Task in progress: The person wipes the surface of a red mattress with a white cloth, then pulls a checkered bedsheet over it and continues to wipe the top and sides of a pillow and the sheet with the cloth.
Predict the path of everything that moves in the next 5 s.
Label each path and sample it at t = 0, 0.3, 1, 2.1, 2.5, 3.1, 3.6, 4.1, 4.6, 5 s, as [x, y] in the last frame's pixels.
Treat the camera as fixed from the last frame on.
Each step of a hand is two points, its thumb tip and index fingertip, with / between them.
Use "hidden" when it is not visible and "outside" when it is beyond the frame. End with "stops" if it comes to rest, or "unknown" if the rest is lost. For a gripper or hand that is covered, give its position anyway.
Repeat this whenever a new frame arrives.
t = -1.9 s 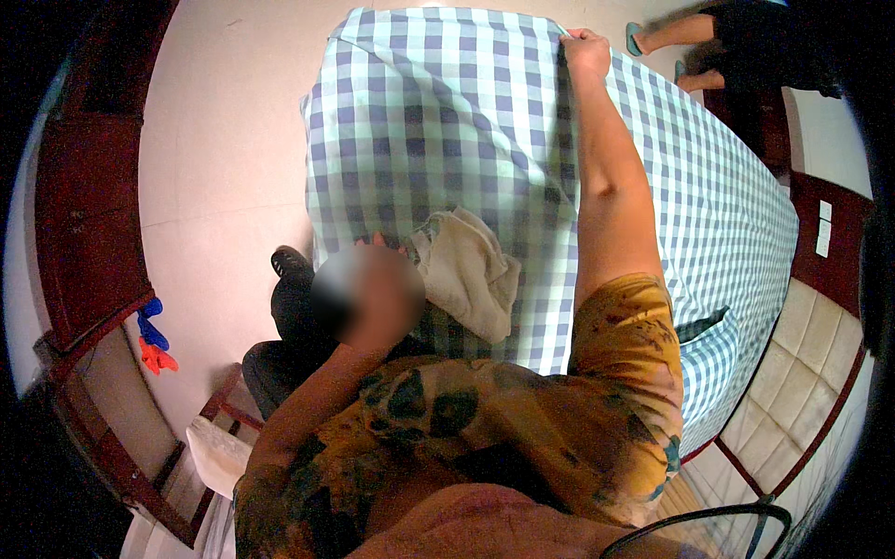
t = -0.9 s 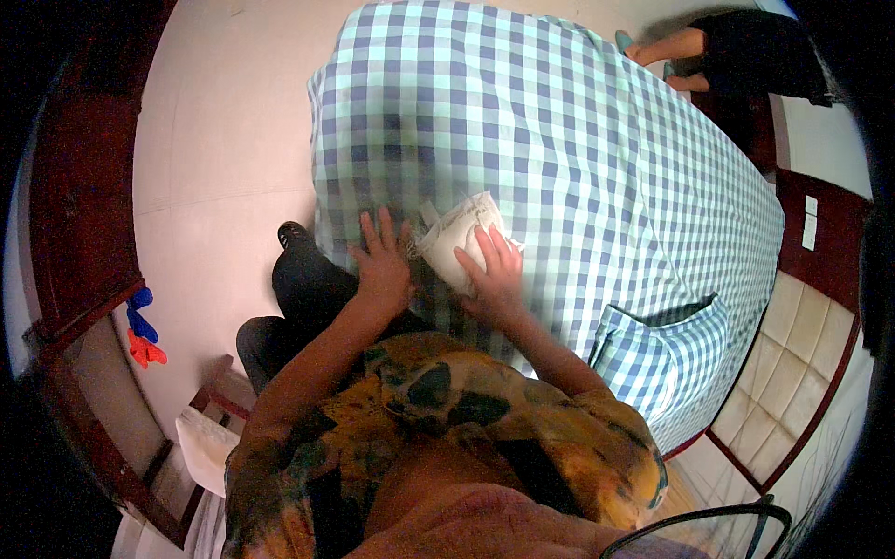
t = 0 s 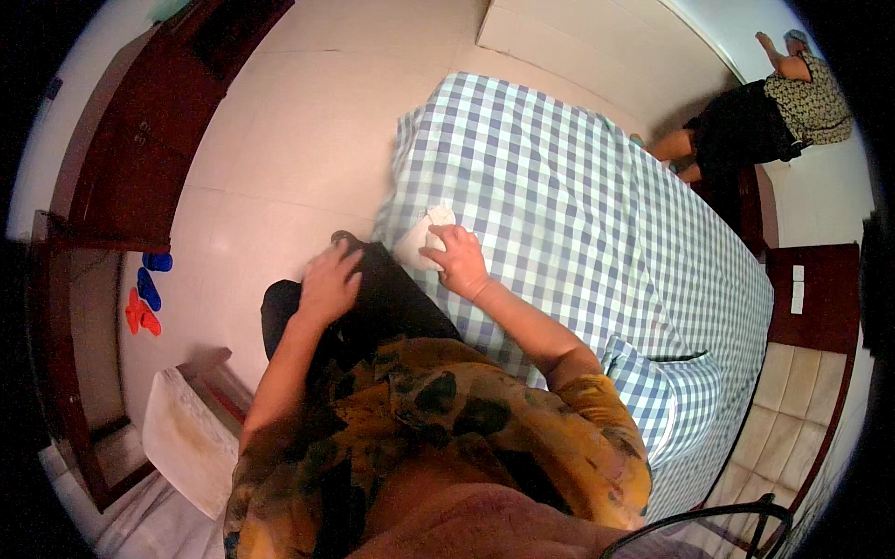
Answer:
white cloth: [424, 239] [431, 162] [410, 187] [532, 115] [515, 191] [555, 194] [494, 96] [427, 181] [434, 119] [458, 186]
left hand: [354, 275]/[353, 254] [291, 288]/[274, 273] [297, 274]/[291, 276] [297, 267]/[292, 269] [293, 272]/[289, 275] [298, 267]/[294, 270] [294, 262]/[292, 265] [292, 267]/[288, 269] [297, 260]/[294, 262] [297, 258]/[293, 258]
right hand: [445, 265]/[424, 249] [459, 169]/[451, 153] [434, 188]/[413, 171] [520, 130]/[529, 129] [483, 206]/[499, 191] [529, 198]/[551, 192] [485, 94]/[493, 82] [458, 175]/[432, 166] [461, 126]/[434, 111] [540, 82]/[538, 69]

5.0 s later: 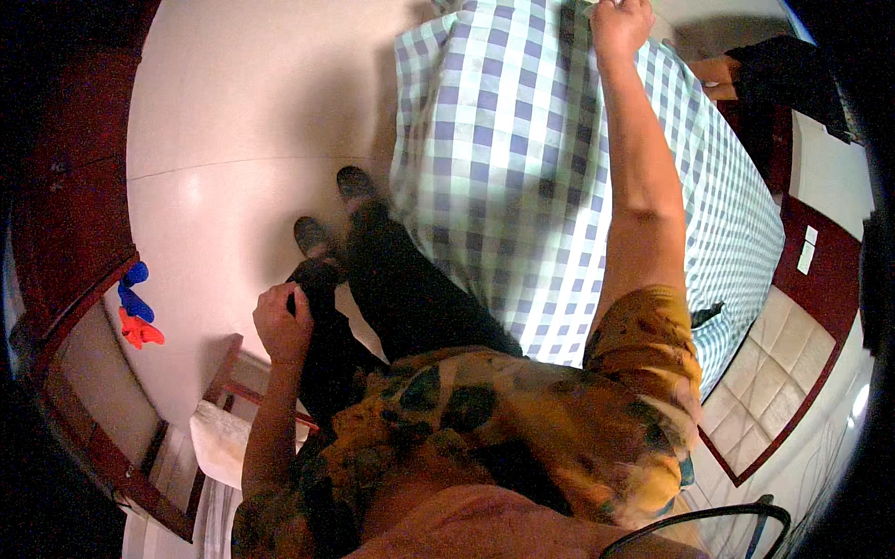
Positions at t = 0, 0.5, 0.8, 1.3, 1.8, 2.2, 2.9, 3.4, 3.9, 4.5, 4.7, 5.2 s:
white cloth: [498, 147] [534, 253] [664, 210] [648, 279] [603, 299] [538, 312] [553, 302] [542, 263] [609, 260] [631, 328] [576, 301] [601, 311]
right hand: [620, 6]/outside [572, 271]/[564, 248] [636, 240]/[657, 221] [639, 296]/[649, 285] [599, 328]/[609, 313] [537, 343]/[545, 330] [558, 325]/[576, 311] [533, 291]/[551, 278] [581, 275]/[598, 268] [607, 332]/[621, 335] [549, 321]/[565, 316] [594, 320]/[608, 312]

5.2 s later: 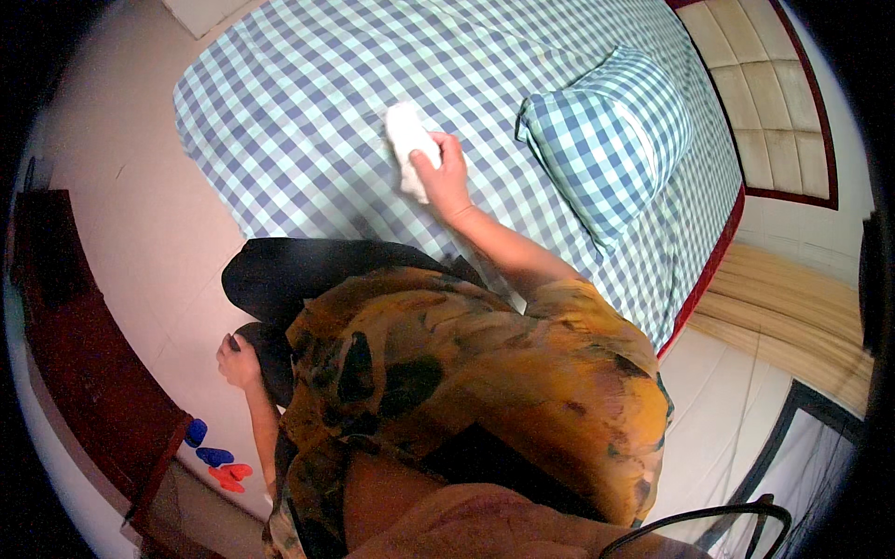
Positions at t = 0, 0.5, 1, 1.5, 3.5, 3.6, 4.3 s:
white cloth: [411, 145] [410, 149] [534, 93] hidden [416, 99] [418, 86] [402, 2]
blue checkered pillow: [606, 141] [606, 141] [606, 141] [606, 141] [308, 110] [308, 108] [300, 109]
left hand: [237, 337]/[226, 336] [236, 333]/[226, 331] [237, 339]/[225, 339] [236, 347]/[228, 348] [228, 184]/[184, 183] [242, 174]/[194, 165] [267, 129]/[274, 131]
right hand: [411, 157]/[425, 141] [428, 170]/[435, 145] [547, 98]/[562, 97] unknown

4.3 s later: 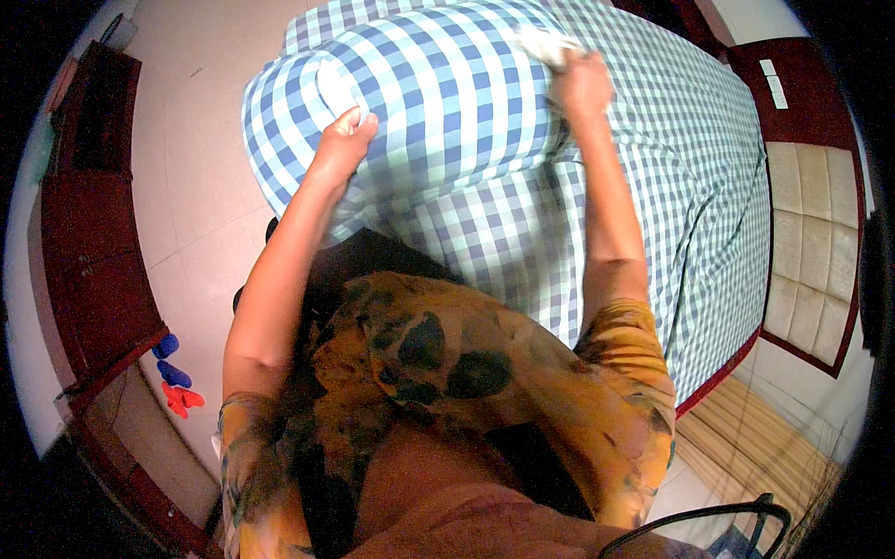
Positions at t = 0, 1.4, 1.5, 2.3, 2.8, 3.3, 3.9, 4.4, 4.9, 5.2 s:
white cloth: [548, 52] [529, 18] [543, 19] [359, 196] [414, 164] [574, 133] [548, 125] [470, 87] [358, 180] [395, 165]
blue checkered pillow: [413, 109] [390, 145] [390, 145] [408, 154] [413, 153] [405, 165] [389, 169] [366, 171] [382, 155] [359, 175]
left hand: [375, 116]/[380, 119] [341, 180]/[358, 175] [338, 182]/[354, 177] [327, 172]/[340, 165] [321, 168]/[327, 162] [349, 200]/[348, 208] [335, 192]/[347, 186] [355, 221]/[350, 222] [260, 256]/[260, 252] [278, 234]/[269, 232]
right hand: [567, 63]/[568, 54] [547, 30]/[546, 22] [547, 37]/[548, 32] [388, 226]/[363, 211] [427, 210]/[414, 183] [550, 155]/[568, 138] [524, 147]/[540, 128] [458, 81]/[472, 61] [384, 200]/[381, 181] [407, 166]/[403, 146]

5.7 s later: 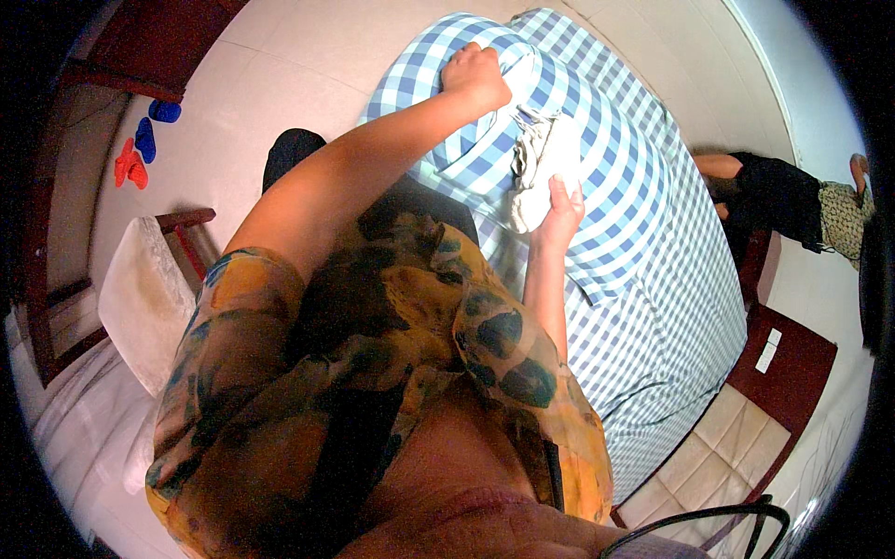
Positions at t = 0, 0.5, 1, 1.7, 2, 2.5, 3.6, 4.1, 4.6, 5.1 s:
white cloth: [545, 165] [549, 170] [551, 176] [547, 176] [548, 174] [548, 175] [545, 173] [639, 161] [471, 35] [452, 30]
left hand: [504, 79]/[485, 64] [496, 90]/[482, 68] [491, 91]/[481, 67] [488, 79]/[482, 61] [480, 70]/[483, 65] [490, 73]/[483, 64] [484, 66]/[476, 59] [496, 173]/[498, 164] [495, 190]/[495, 182] [497, 190]/[490, 184]
right hand: [557, 174]/[561, 160] [571, 183]/[569, 166] [578, 191]/[566, 167] [571, 189]/[561, 167] [570, 188]/[563, 165] [573, 190]/[561, 166] [571, 186]/[558, 165] [657, 181]/[664, 157] [509, 57]/[498, 37] [493, 55]/[473, 34]

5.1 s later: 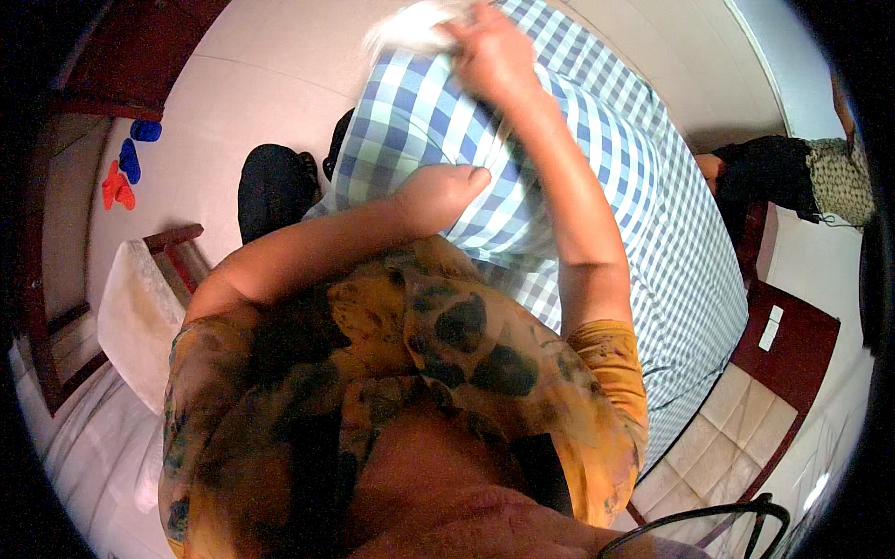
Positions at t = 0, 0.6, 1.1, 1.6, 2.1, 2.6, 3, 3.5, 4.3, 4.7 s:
white cloth: [417, 27] [597, 79] [569, 111] [563, 146] [566, 142] [563, 144] [613, 124] [552, 171] [597, 202] [541, 200]
blue checkered pillow: [489, 143] [503, 143] [497, 148] [502, 154] [501, 152] [505, 156] [505, 159] [490, 154] [496, 166] [493, 167]
left hand: [477, 188]/[469, 183] [465, 186]/[465, 181] [471, 176]/[470, 159] [507, 160]/[481, 149] [514, 144]/[501, 153] [492, 130]/[474, 133] [469, 120]/[449, 132] [454, 109]/[443, 121] [450, 104]/[442, 118] [462, 113]/[441, 119]
right hand: [463, 48]/[440, 28] [594, 93]/[600, 77] [589, 116]/[593, 104] [581, 150]/[581, 140] [587, 145]/[586, 135] [588, 144]/[588, 132] [616, 119]/[631, 114] [574, 187]/[579, 173] [568, 220]/[591, 211] [553, 219]/[560, 207]

